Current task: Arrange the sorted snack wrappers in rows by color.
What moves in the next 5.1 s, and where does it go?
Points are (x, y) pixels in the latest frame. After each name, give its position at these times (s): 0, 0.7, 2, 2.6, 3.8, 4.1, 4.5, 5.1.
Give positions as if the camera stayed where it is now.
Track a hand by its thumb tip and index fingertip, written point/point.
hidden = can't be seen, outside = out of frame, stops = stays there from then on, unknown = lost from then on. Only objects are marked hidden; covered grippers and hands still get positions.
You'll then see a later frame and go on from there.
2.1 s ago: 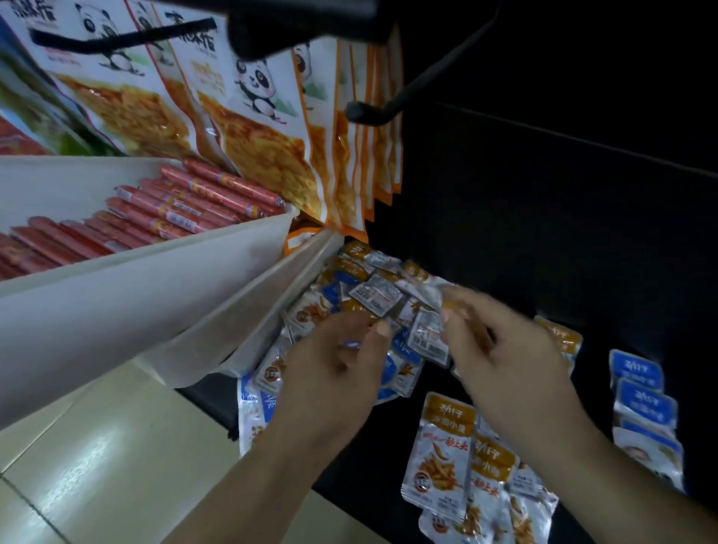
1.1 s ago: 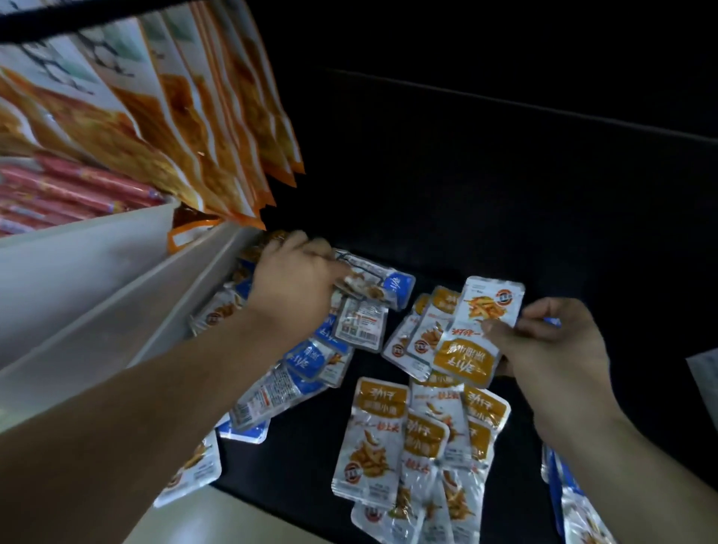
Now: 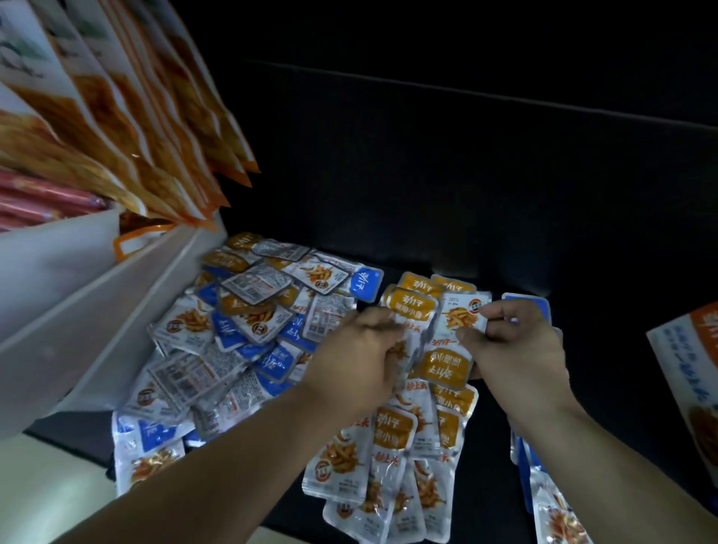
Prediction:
orange-topped snack packet: (453, 339) (441, 310) (446, 300) (446, 300) hidden hidden hidden hidden
orange-topped snack packet: (404, 325) (371, 292) stops
orange-topped snack packet: hidden hidden (361, 347) (492, 361) (429, 316) (413, 291) (402, 292) (402, 292)
orange-topped snack packet: hidden hidden (376, 310) (356, 371) (402, 373) (405, 398) hidden hidden
blue-topped snack packet: (334, 276) (334, 276) (334, 276) (334, 276) (334, 276) (334, 276) (345, 267) (323, 302)
left hand: (393, 349)/(406, 324) (275, 309)/(267, 284) (328, 341)/(337, 347) (351, 325)/(349, 301) (404, 377)/(419, 338) (391, 394)/(412, 377) (348, 318)/(362, 284) (327, 326)/(319, 294)
right hand: (461, 325)/(482, 311) (374, 338)/(382, 302) (431, 349)/(432, 335) (468, 321)/(480, 300) (434, 287)/(443, 272) (385, 322)/(384, 295) (375, 330)/(384, 298) (376, 334)/(380, 283)

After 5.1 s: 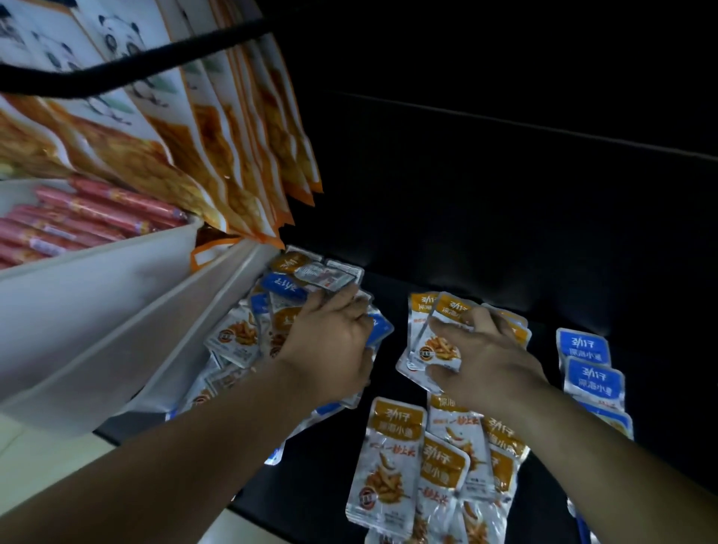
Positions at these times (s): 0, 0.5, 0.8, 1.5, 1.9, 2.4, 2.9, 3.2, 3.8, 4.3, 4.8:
blue-topped snack packet: (372, 323) (368, 337) (366, 272) (523, 372) (645, 427) (616, 387) (628, 383) (625, 389) stops
orange-topped snack packet: hidden hidden hidden (427, 379) (497, 429) (598, 410) (477, 365) (471, 346) (459, 333) (459, 333) (460, 344)
orange-topped snack packet: (380, 342) (380, 342) (380, 342) (380, 342) (380, 342) (380, 342) (380, 342) (380, 342) (380, 342) (382, 349) (416, 356)
left hand: (376, 348)/(367, 313) (342, 337)/(360, 318) (332, 269)/(337, 271) (422, 364)/(410, 336) (509, 397)/(459, 427) (566, 409)/(591, 420) (459, 364)/(468, 351) (443, 354)/(473, 345) (333, 408)/(327, 357) (392, 365)/(366, 361) (407, 350)/(410, 355)
right hand: (426, 361)/(430, 308) (426, 356)/(429, 320) (429, 347)/(436, 296) (521, 362)/(530, 360) (644, 421)/(671, 429) (624, 379)/(645, 384) (612, 394)/(622, 370) (467, 393)/(462, 337) (403, 388)/(390, 346) (411, 391)/(399, 350) (468, 355)/(453, 310)

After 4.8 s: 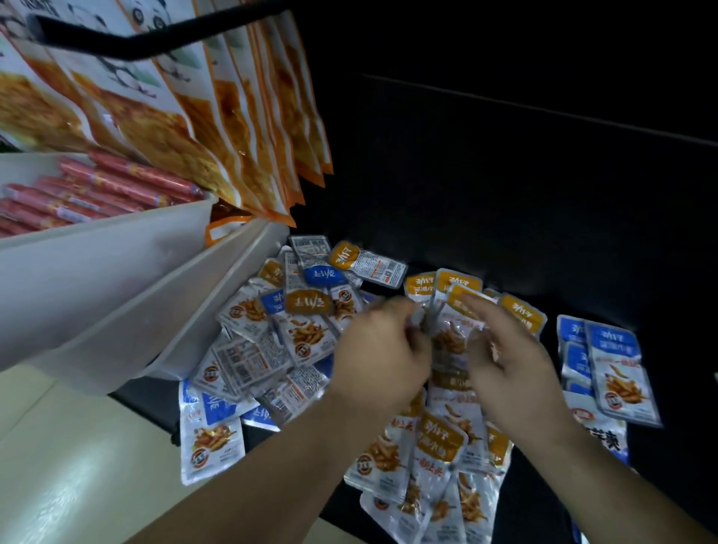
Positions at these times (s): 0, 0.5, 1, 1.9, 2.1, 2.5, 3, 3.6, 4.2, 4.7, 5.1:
orange-topped snack packet: (420, 331) (406, 341) stops
blue-topped snack packet: hidden (358, 339) (351, 306) (427, 345) (436, 347) (465, 360) (438, 352) (432, 350) (458, 308) (516, 331) (574, 389)
small bunch of blue-topped snack packets: hidden hidden hidden hidden hidden hidden hidden (335, 329) (419, 343) (459, 348) (489, 369)
orange-topped snack packet: (383, 453) (383, 453) (383, 453) (383, 453) (383, 453) (385, 387) (394, 403) stops
left hand: (411, 328)/(413, 333) (361, 346)/(342, 293) (341, 317)/(332, 304) (347, 349)/(335, 337) (324, 332)/(320, 330) (409, 442)/(387, 437) (363, 357)/(357, 338) (329, 317)/(323, 316) (408, 375)/(426, 340) (444, 341)/(400, 306) (448, 357)/(449, 334)
right hand: (469, 334)/(457, 291) (418, 367)/(405, 340) (401, 347)/(386, 318) (417, 344)/(437, 316) (426, 346)/(442, 320) (459, 352)/(475, 331) (431, 340)/(446, 321) (426, 340)/(440, 320) (475, 303)/(455, 311) (501, 350)/(512, 320) (579, 377)/(583, 359)

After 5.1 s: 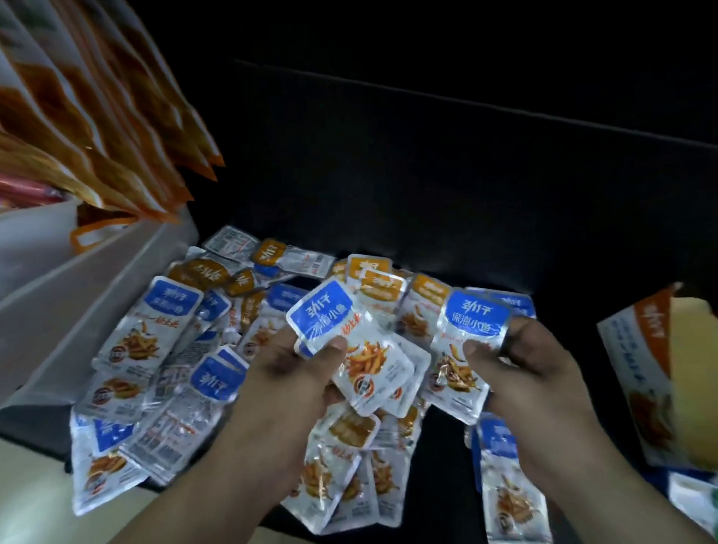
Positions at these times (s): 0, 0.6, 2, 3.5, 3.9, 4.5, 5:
blue-topped snack packet: (463, 356) (542, 404) (549, 362) hidden hidden hidden hidden
small bunch of blue-topped snack packets: (353, 348) (487, 418) (531, 408) (524, 397) stops
blue-topped snack packet: (269, 317) (269, 317) (269, 317) (251, 303) (324, 332) (322, 333) (329, 296)
left hand: (342, 341)/(343, 319) (490, 406)/(495, 381) (449, 414)/(460, 388) (231, 326)/(236, 336) (269, 338)/(271, 328) (231, 301)/(228, 290) (309, 285)/(326, 306)
right hand: (467, 344)/(468, 326) (543, 391)/(557, 388) (527, 384)/(566, 372) (299, 370)/(307, 349) (325, 321)/(321, 300) (328, 322)/(324, 299) (336, 333)/(320, 311)

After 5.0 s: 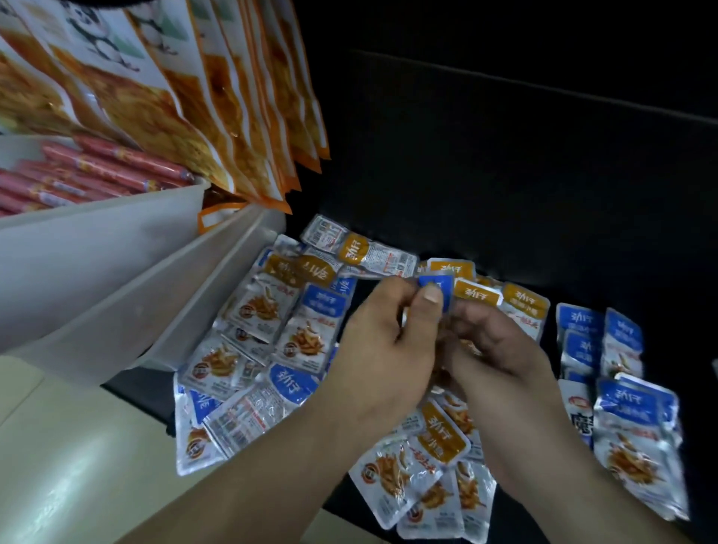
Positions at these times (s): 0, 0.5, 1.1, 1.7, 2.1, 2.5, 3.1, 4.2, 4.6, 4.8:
blue-topped snack packet: (438, 298) (517, 381) (642, 441) (638, 419) stops
blue-topped snack packet: (311, 328) (311, 328) (311, 328) (363, 322) (496, 394) outside outside hidden hidden hidden
stack of blue-topped snack packets: (258, 409) (258, 409) (258, 409) (258, 409) (258, 409) (258, 409) (258, 409) (281, 400) (314, 378) (318, 379)
left hand: (429, 285)/(442, 309) (450, 357)/(438, 353) (422, 377)/(426, 375) (360, 352)/(338, 300) (500, 436)/(453, 387) outside/(615, 491) (556, 503)/(556, 462) (276, 444)/(240, 390) (315, 420)/(287, 377) (315, 413)/(292, 376)
right hand: (445, 337)/(434, 313) (509, 369)/(519, 345) (633, 425)/(667, 422) (508, 389)/(512, 370) (485, 385)/(501, 362) (670, 534)/(701, 517) (609, 515)/(625, 509) (293, 428)/(301, 357) (312, 423)/(323, 352) (322, 412)/(325, 353)

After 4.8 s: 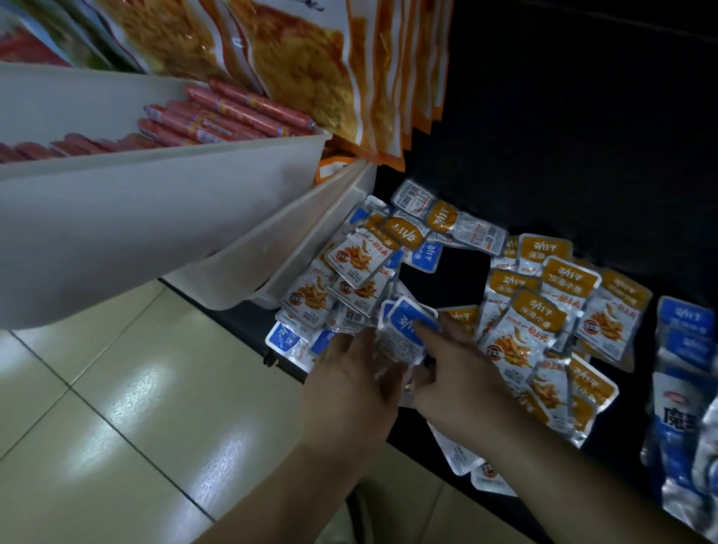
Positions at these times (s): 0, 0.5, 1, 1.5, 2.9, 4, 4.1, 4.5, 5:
stack of blue-topped snack packets: (402, 335) (400, 340) (445, 337) (501, 343) (639, 418) outside outside (714, 468) (717, 483)
left hand: (403, 364)/(381, 329) (407, 357)/(397, 320) (465, 392)/(455, 307) (475, 344)/(466, 321) (606, 409)/(633, 381) (708, 459)/outside (701, 456)/outside (667, 471)/(673, 440) (671, 507)/(700, 468)
right hand: (411, 364)/(413, 312) (425, 377)/(402, 318) (453, 319)/(441, 310) (510, 357)/(515, 323) outside outside outside (699, 479)/outside outside

